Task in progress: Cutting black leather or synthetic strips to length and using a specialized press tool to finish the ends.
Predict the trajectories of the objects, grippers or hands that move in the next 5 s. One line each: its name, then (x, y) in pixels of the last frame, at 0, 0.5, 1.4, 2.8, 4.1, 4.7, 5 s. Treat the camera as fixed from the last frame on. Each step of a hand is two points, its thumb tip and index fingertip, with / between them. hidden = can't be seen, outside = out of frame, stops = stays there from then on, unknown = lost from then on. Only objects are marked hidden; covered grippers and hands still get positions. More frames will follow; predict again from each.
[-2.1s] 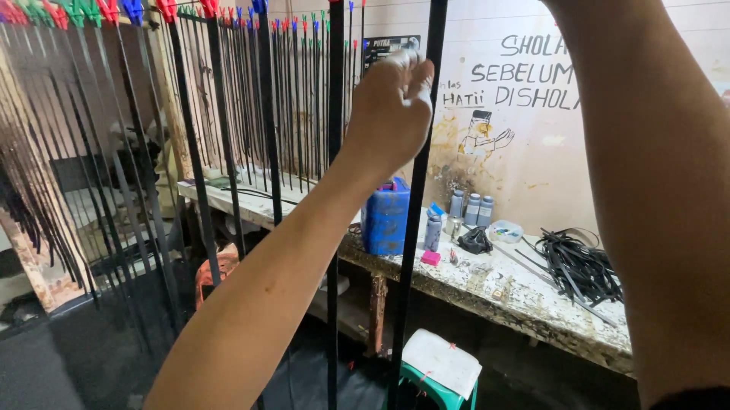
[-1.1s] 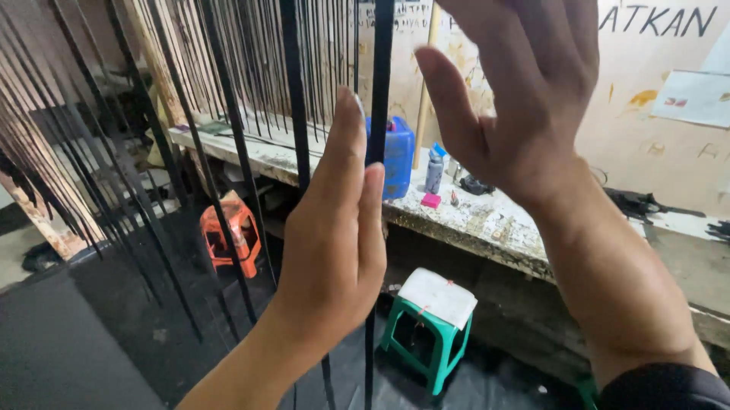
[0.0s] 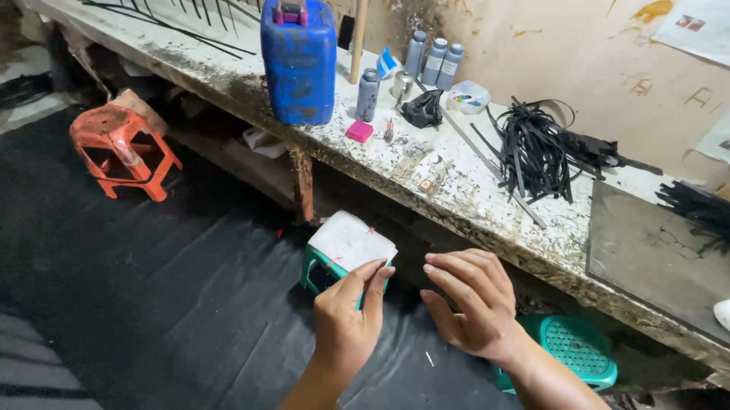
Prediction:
long black leather strip: (171, 30) (171, 30) (171, 30) (171, 30) (176, 19) outside outside
left hand: (387, 274)/(383, 261) (343, 125)/(340, 136) (237, 48)/(242, 47) (188, 25)/(191, 30) (202, 16)/(206, 18) outside outside
right hand: (422, 294)/(426, 270) (354, 157)/(357, 146) (253, 46)/(253, 42) (207, 40)/(208, 41) (236, 52)/(239, 52) outside outside

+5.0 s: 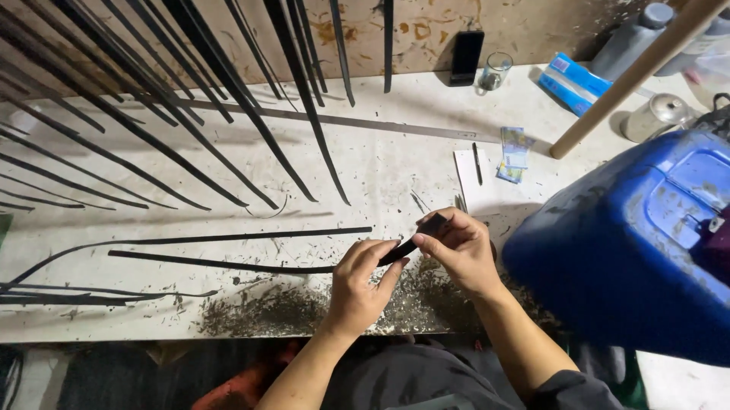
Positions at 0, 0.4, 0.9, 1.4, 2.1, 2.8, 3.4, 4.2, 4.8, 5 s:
long black leather strip: (285, 270) (299, 278) (434, 266) (620, 223) (680, 226) (669, 229) (668, 229) (566, 189) (586, 168) (599, 149)
left hand: (401, 261)/(399, 243) (428, 256)/(432, 239) (553, 291)/(545, 266) outside outside outside outside (726, 200)/(715, 200) outside/(720, 242) outside
right hand: (413, 238)/(422, 226) (462, 242)/(496, 212) (586, 242)/(591, 253) outside outside outside outside outside outside outside

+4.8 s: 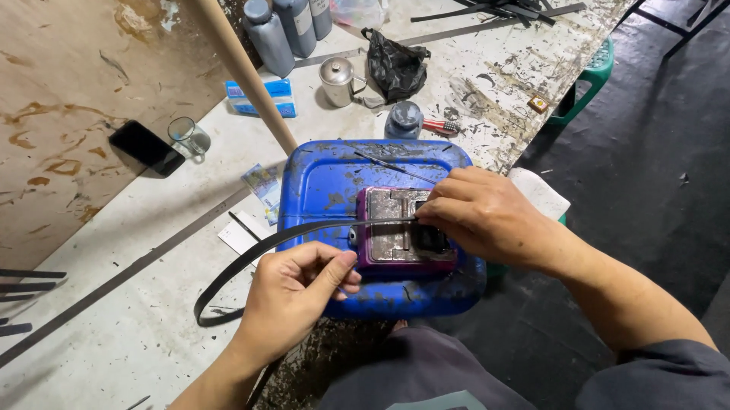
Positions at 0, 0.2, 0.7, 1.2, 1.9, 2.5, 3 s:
long black leather strip: (214, 287) (213, 258) (243, 205) (232, 247) (206, 226) (222, 231) (245, 231)
left hand: (352, 255)/(355, 264) (380, 233)/(373, 211) (386, 220)/(385, 219) (396, 218)/(402, 220) (342, 230)/(351, 224) (370, 232)/(373, 226) (413, 229)/(407, 228)
right hand: (421, 218)/(426, 214) (424, 216)/(428, 212) (432, 216)/(438, 218) (449, 213)/(453, 214) (412, 220)/(406, 215) (430, 223)/(428, 219) (464, 226)/(466, 222)

